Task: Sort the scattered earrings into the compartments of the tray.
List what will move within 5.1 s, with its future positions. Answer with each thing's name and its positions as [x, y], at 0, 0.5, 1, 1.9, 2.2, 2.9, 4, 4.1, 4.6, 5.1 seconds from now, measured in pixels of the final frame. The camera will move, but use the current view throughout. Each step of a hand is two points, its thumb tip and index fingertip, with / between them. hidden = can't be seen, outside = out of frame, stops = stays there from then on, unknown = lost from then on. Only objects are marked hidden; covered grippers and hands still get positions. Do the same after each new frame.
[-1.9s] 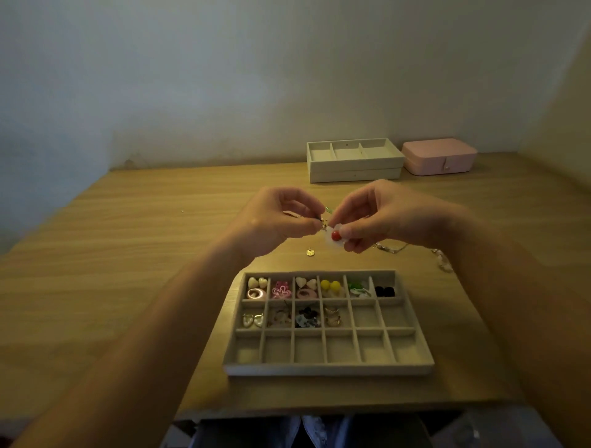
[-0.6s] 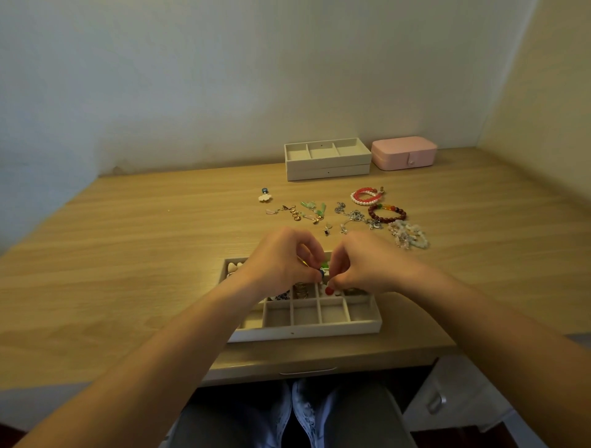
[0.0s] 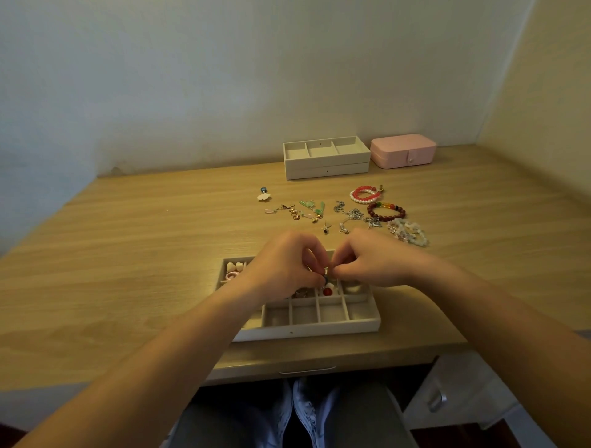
white flower earring with red center and blue bead: [263, 196] [263, 196] [263, 196] [263, 193] [261, 194] [270, 186] [325, 265] [325, 261] [327, 270] [337, 265]
left hand: [322, 284]/[326, 267] [320, 281]/[324, 266] [310, 265]/[321, 261] [262, 196]/[263, 188] [270, 197]/[266, 193] [271, 181]/[283, 180] [326, 267]/[323, 258] [326, 262]/[323, 255] [328, 267]/[324, 263] [325, 273]/[327, 273]
right hand: [331, 270]/[326, 280] [338, 273]/[326, 288] [339, 260]/[326, 271] [290, 186]/[277, 189] [290, 180]/[282, 186] [272, 188]/[271, 183] [329, 252]/[323, 245] [330, 252]/[326, 243] [330, 262]/[327, 251] [337, 261]/[336, 249]

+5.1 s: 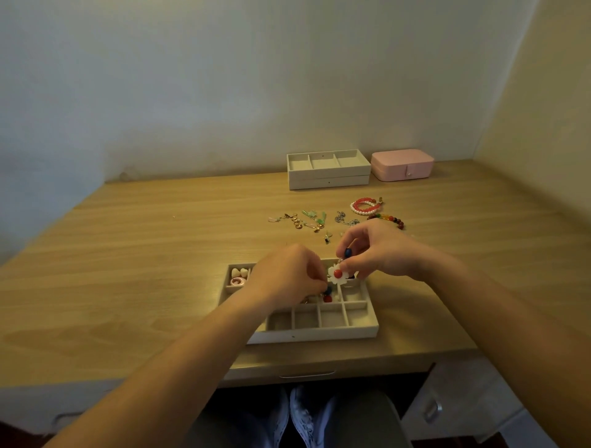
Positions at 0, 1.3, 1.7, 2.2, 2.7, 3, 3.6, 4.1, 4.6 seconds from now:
white flower earring with red center and blue bead: [338, 273] [332, 291] [332, 288] [328, 296] stops
left hand: [326, 281]/[328, 281] [322, 279]/[319, 284] [321, 279]/[314, 284] [322, 281]/[315, 286] [327, 288]/[320, 290] [327, 288]/[319, 291] [325, 288]/[320, 290] [325, 287]/[322, 290] [321, 282]/[328, 281]
right hand: [338, 270]/[337, 258] [328, 283]/[323, 272] [329, 280]/[323, 271] [326, 289]/[319, 278] [324, 286]/[318, 285] [323, 290]/[325, 280] [335, 283]/[318, 284] [330, 284]/[318, 285] [330, 283]/[321, 286]

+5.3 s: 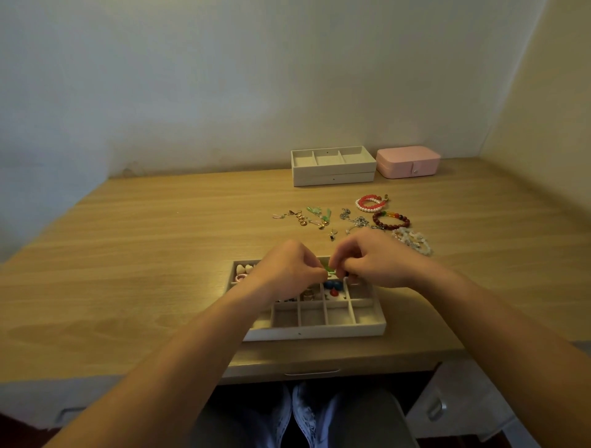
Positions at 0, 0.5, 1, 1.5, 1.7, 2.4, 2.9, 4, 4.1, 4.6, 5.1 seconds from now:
beige compartment tray: [299, 297] [295, 296] [288, 294] stops
round black and gold stud earring: [292, 244] [292, 244] [292, 244] [292, 244] [292, 244] [298, 217] [299, 216] [338, 232] [347, 242] [346, 284] [341, 286]
left hand: [328, 270]/[327, 274] [337, 307]/[322, 282] [327, 299]/[323, 290] [291, 237]/[291, 239] [296, 239]/[296, 234] [298, 221]/[300, 218] [298, 222]/[300, 218] [334, 237]/[337, 238] [334, 247]/[336, 248] [330, 271]/[340, 274] [331, 273]/[346, 278]
right hand: [342, 262]/[328, 269] [347, 263]/[343, 260] [327, 291]/[337, 277] [311, 230]/[321, 234] [299, 220]/[303, 224] [301, 221]/[300, 216] [302, 221]/[300, 214] [334, 232]/[334, 233] [342, 242]/[342, 241] [340, 281]/[340, 281] [340, 278]/[338, 282]

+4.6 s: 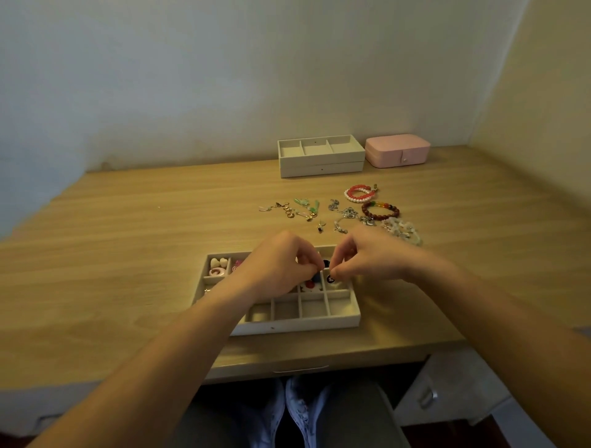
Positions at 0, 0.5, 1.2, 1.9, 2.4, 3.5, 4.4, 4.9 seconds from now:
round black and gold stud earring: [322, 224] [322, 224] [322, 224] [322, 224] [321, 222] [320, 201] [339, 238] [350, 265]
left hand: [317, 264]/[328, 268] [318, 267]/[334, 271] [305, 245]/[314, 247] [276, 259]/[276, 259] [280, 256]/[280, 256] [316, 200]/[315, 210] [336, 240]/[338, 242] [343, 266]/[345, 266]
right hand: [328, 274]/[328, 274] [327, 271]/[326, 276] [333, 242]/[324, 247] [319, 235]/[318, 245] [319, 215]/[316, 212] [316, 207]/[307, 204] [335, 240]/[336, 241] [347, 261]/[346, 261]

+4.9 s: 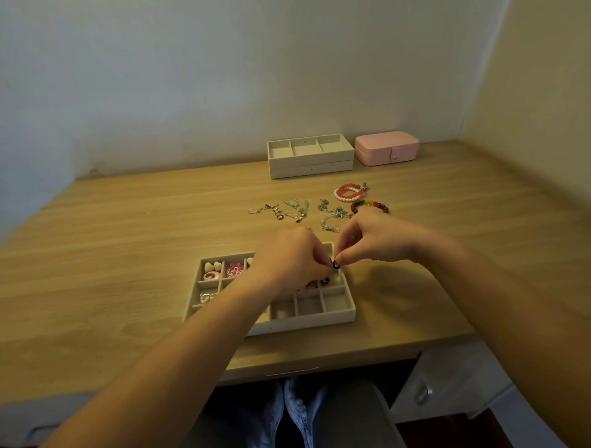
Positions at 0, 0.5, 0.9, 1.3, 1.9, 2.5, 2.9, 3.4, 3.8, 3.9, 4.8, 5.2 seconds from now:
beige compartment tray: [270, 290] [270, 290] [270, 290] [270, 290] [270, 290] [270, 290] [270, 290] [269, 292] [282, 284] [282, 283] [304, 259] [304, 259]
round black and gold stud earring: [336, 265] [337, 266] [333, 277] [331, 279] [323, 263] stops
small black drop earring: [308, 230] [308, 230] [308, 230] [308, 230] [308, 230] [308, 230] [308, 230] [308, 230] [308, 230] [308, 231] [259, 202] [259, 208]
left hand: [330, 266]/[332, 266] [325, 268]/[325, 266] [320, 268]/[323, 269] [320, 270]/[326, 269] [319, 261]/[324, 265] [320, 262]/[329, 270] [290, 240]/[296, 244] [276, 244]/[272, 244] [287, 239]/[281, 241] [287, 239]/[282, 241] [252, 199]/[251, 194] [256, 208]/[253, 203]
right hand: [334, 261]/[333, 262] [333, 263]/[332, 264] [331, 268]/[328, 272] [333, 266]/[325, 270] [332, 258]/[325, 264] [330, 260]/[321, 266] [324, 233]/[316, 240] [316, 228]/[312, 230] [310, 227]/[298, 227] [307, 228]/[299, 229] [264, 201]/[253, 196] [267, 205]/[263, 199]

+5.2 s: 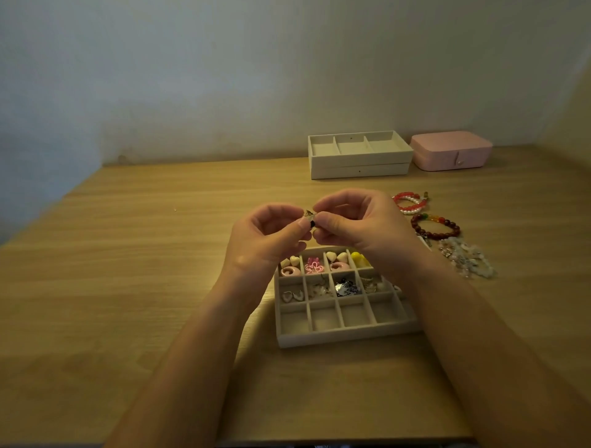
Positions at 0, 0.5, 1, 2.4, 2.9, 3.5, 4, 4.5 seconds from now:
small black drop earring: [311, 222] [310, 235] [283, 280] [287, 326] stops
left hand: [309, 224]/[304, 215] [304, 230]/[311, 219] [284, 276]/[281, 267] [270, 294]/[270, 288] [270, 289]/[271, 286] [275, 290]/[275, 287] [275, 287]/[275, 285] [287, 273]/[281, 268]
right hand: [321, 220]/[316, 210] [318, 228]/[315, 218] [287, 276]/[285, 262] [287, 315]/[280, 312] [292, 307]/[278, 309] [294, 299]/[281, 300] [297, 293]/[283, 293] [320, 256]/[313, 253]

